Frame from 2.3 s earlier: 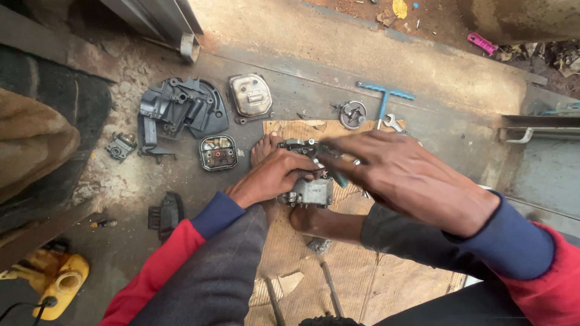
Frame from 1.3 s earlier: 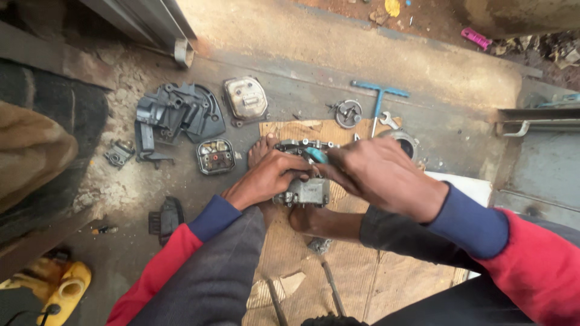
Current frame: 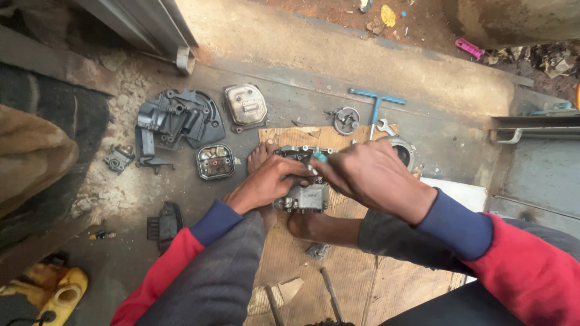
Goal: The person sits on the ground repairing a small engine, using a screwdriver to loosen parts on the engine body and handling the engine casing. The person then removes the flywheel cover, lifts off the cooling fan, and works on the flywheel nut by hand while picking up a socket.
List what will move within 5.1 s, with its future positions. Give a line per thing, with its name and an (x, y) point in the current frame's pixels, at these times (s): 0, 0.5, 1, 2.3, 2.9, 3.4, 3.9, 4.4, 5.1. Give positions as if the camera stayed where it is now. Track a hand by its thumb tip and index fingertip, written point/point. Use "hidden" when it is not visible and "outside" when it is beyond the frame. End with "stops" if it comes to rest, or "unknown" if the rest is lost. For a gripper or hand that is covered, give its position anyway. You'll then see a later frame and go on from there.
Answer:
teal T-handle screwdriver: (322, 158) (328, 180) (328, 180) (302, 159) (315, 169) (317, 191) (364, 181) (362, 173) (340, 167)
left hand: (295, 180)/(312, 174) (293, 181)/(314, 175) (299, 182)/(312, 177) (291, 218)/(304, 144) (292, 217)/(307, 144) (292, 218)/(302, 143) (317, 187)/(328, 167) (325, 181)/(332, 175) (334, 186)/(339, 172)
right hand: (332, 172)/(354, 177) (351, 166)/(319, 141) (353, 191)/(306, 155) (358, 240)/(302, 196) (320, 191)/(328, 182) (318, 185)/(314, 162) (350, 177)/(357, 164) (349, 169)/(356, 161) (342, 183)/(359, 170)

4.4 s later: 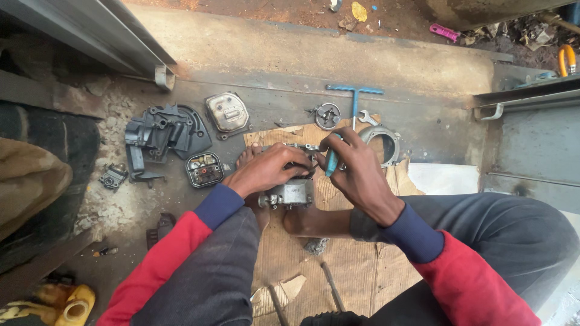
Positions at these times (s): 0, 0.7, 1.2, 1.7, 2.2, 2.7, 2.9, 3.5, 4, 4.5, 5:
teal T-handle screwdriver: (332, 160) (314, 159) (324, 166) (328, 170) (322, 155) (331, 167) (325, 154) (321, 165) (326, 163) (324, 170) (329, 169)
right hand: (319, 158)/(325, 150) (317, 173)/(333, 159) (336, 177)/(323, 156) (334, 174)/(338, 165) (337, 171)/(356, 173) (349, 173)/(322, 141) (337, 170)/(353, 168) (335, 172)/(344, 161) (333, 161)/(338, 156) (334, 176)/(330, 156) (340, 170)/(349, 165)

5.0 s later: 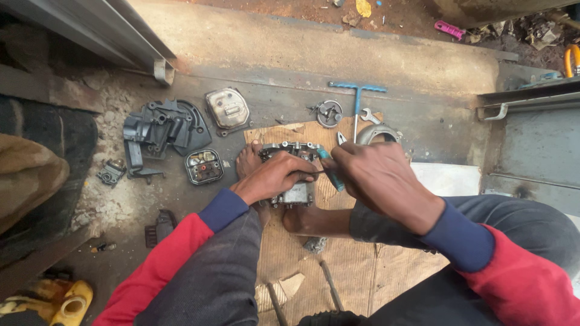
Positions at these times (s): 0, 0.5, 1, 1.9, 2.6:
teal T-handle screwdriver: (331, 169) (330, 169) (322, 159) (328, 169) (329, 170)
right hand: (342, 170)/(351, 166) (356, 182)/(326, 157) (326, 171)/(341, 162) (339, 180)/(325, 153) (341, 176)/(349, 168)

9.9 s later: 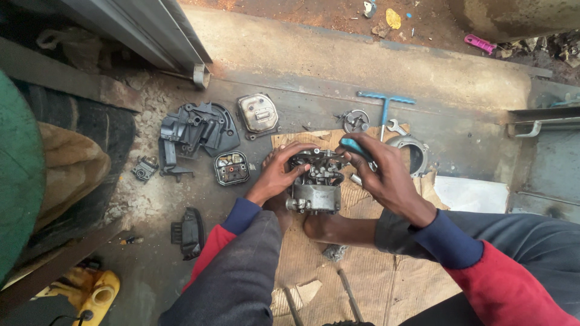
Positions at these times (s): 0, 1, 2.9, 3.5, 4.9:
teal T-handle screwdriver: (355, 149) (326, 136) hidden (333, 143) (333, 139)
small metal engine body: (315, 182) (321, 190) hidden (333, 192) (333, 192)
left hand: (310, 168)/(315, 148) (243, 213)/(256, 180) (321, 143)/(316, 129) (321, 160)/(320, 147) (327, 159)/(321, 150)
right hand: (351, 156)/(345, 138) (330, 152)/(320, 118) (319, 164)/(333, 143) (336, 149)/(342, 137) (339, 151)/(348, 143)

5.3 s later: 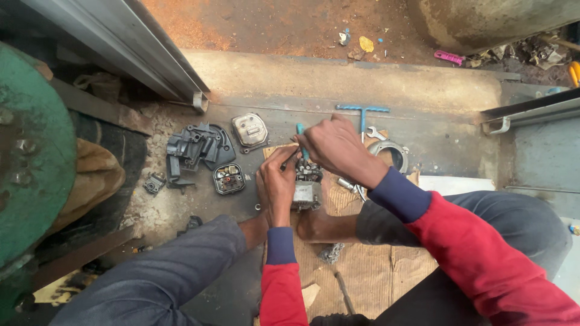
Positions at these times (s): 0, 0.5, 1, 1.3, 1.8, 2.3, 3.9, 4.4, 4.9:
teal T-handle screwdriver: (302, 141) (298, 144) (290, 135) (291, 137) (291, 139) (287, 140) hidden hidden hidden
right hand: (302, 140)/(312, 139) (301, 147)/(299, 131) (299, 143)/(309, 137) (299, 145)/(306, 139) (303, 140)/(298, 131) (294, 144)/(295, 133) unknown

